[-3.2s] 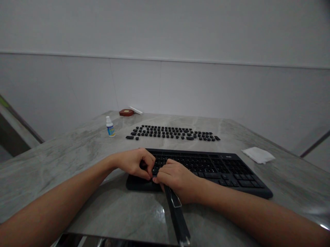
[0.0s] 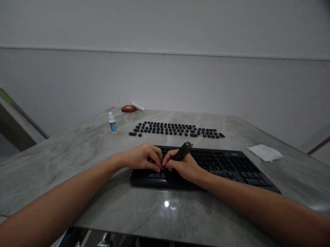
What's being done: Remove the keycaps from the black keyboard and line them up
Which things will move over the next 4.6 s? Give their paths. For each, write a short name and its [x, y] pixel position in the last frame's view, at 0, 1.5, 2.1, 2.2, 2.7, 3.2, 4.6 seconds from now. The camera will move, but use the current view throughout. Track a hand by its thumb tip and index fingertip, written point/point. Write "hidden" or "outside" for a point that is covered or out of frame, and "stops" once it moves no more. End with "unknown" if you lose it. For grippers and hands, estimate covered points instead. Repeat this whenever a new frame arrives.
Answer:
black keycap puller with wire loop: [181, 153] [179, 156] [174, 154] [182, 147] [179, 152] [179, 153] [195, 148]
small black keycap: hidden hidden hidden hidden hidden [162, 168] [164, 155]
left hand: [162, 172]/[163, 173] [160, 164]/[160, 165] [163, 168]/[156, 167] [166, 167]/[158, 167] [163, 167]/[160, 167] [158, 178]/[160, 166] [164, 160]/[164, 155]
right hand: [169, 166]/[165, 167] [165, 167]/[176, 172] [167, 163]/[173, 168] [170, 159]/[176, 166] [170, 163]/[177, 169] [170, 164]/[177, 170] [178, 154]/[185, 164]

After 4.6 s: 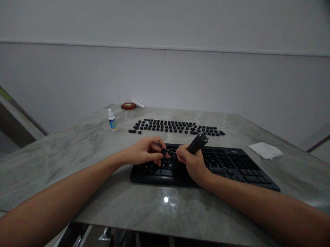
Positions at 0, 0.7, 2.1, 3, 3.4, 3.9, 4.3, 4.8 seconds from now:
small black keycap: [163, 152] [164, 151] [145, 130] [145, 134] stops
left hand: [164, 157]/[164, 152] [165, 157]/[165, 153] [145, 134]/[148, 127] [147, 137]/[147, 136] [146, 136]/[147, 134] [139, 131]/[141, 131] [139, 131]/[141, 133] [141, 133]/[147, 135]

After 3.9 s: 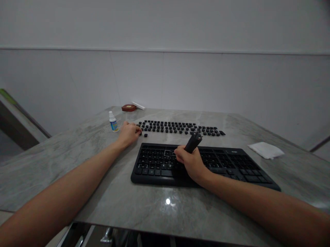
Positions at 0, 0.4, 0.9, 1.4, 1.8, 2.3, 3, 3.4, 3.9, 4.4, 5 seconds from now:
black keycap puller with wire loop: [191, 145] [191, 144] [191, 144] [191, 144] [182, 177] [181, 192] [177, 189] [175, 185] [177, 165] [178, 154] [178, 154]
left hand: [140, 132]/[141, 132] [139, 132]/[141, 134] [141, 135]/[147, 136] [137, 130]/[145, 128] [159, 158]/[170, 153] [161, 162]/[166, 165] [163, 166]/[164, 169] [163, 162]/[164, 166] stops
right hand: [176, 151]/[184, 160] [176, 151]/[184, 159] [176, 151]/[184, 160] [176, 151]/[184, 160] [171, 169]/[180, 175] [168, 176]/[175, 180] [170, 177]/[175, 179] [172, 176]/[173, 178] [171, 167]/[180, 172] [170, 162]/[179, 166] [170, 162]/[178, 166]

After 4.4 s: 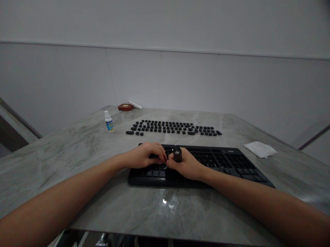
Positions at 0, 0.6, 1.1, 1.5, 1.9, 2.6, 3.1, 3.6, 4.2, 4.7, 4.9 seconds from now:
black keycap puller with wire loop: [177, 155] [176, 155] [174, 156] [173, 161] [171, 165] [174, 159] [174, 158] [174, 159] [169, 181] [167, 188] [172, 161]
left hand: [162, 163]/[165, 166] [163, 162]/[164, 166] [163, 162]/[164, 166] [162, 162]/[165, 166] [162, 161]/[164, 166] [161, 166]/[167, 169] [153, 163]/[160, 172] [163, 170]/[167, 171] [164, 170]/[164, 174] stops
right hand: [169, 163]/[177, 167] [168, 163]/[177, 167] [169, 162]/[176, 167] [170, 166]/[175, 169] [169, 167]/[176, 172] [169, 165]/[178, 170] [169, 165]/[178, 170] [169, 165]/[178, 170] [170, 175]/[170, 177] [170, 179]/[169, 179] [167, 165]/[176, 172]

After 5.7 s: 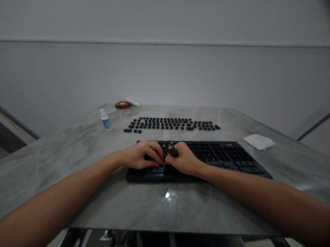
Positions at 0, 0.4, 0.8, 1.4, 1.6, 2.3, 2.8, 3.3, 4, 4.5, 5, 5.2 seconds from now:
black keycap puller with wire loop: [172, 150] [181, 143] [175, 150] [177, 148] [184, 141] [187, 146] [186, 146] [185, 150] [184, 152] stops
small black keycap: hidden hidden hidden [160, 157] [158, 149] [156, 146] [156, 146] [143, 130] stops
left hand: [160, 165]/[163, 167] [161, 165]/[168, 167] [161, 167]/[164, 168] [157, 161]/[167, 153] [158, 153]/[166, 141] [158, 151]/[165, 134] [157, 150]/[165, 134] [141, 132]/[143, 127] [142, 133]/[145, 133] [137, 134]/[147, 128] [136, 133]/[146, 128] [136, 133]/[146, 132]
right hand: [167, 159]/[176, 162] [171, 154]/[180, 159] [170, 158]/[178, 161] [172, 155]/[180, 159] [174, 149]/[183, 154] [172, 149]/[182, 155] [173, 149]/[182, 155] [172, 151]/[183, 158] [170, 153]/[182, 159] stops

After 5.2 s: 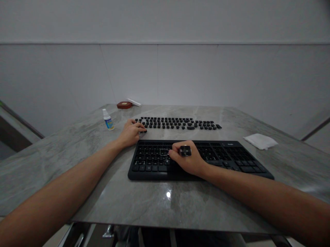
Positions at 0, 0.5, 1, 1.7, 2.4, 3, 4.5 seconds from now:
left hand: [138, 132]/[147, 131] [136, 132]/[146, 130] [134, 131]/[143, 131] [131, 132]/[137, 129] [134, 133]/[143, 131] [135, 134]/[147, 132] [125, 130]/[131, 129]

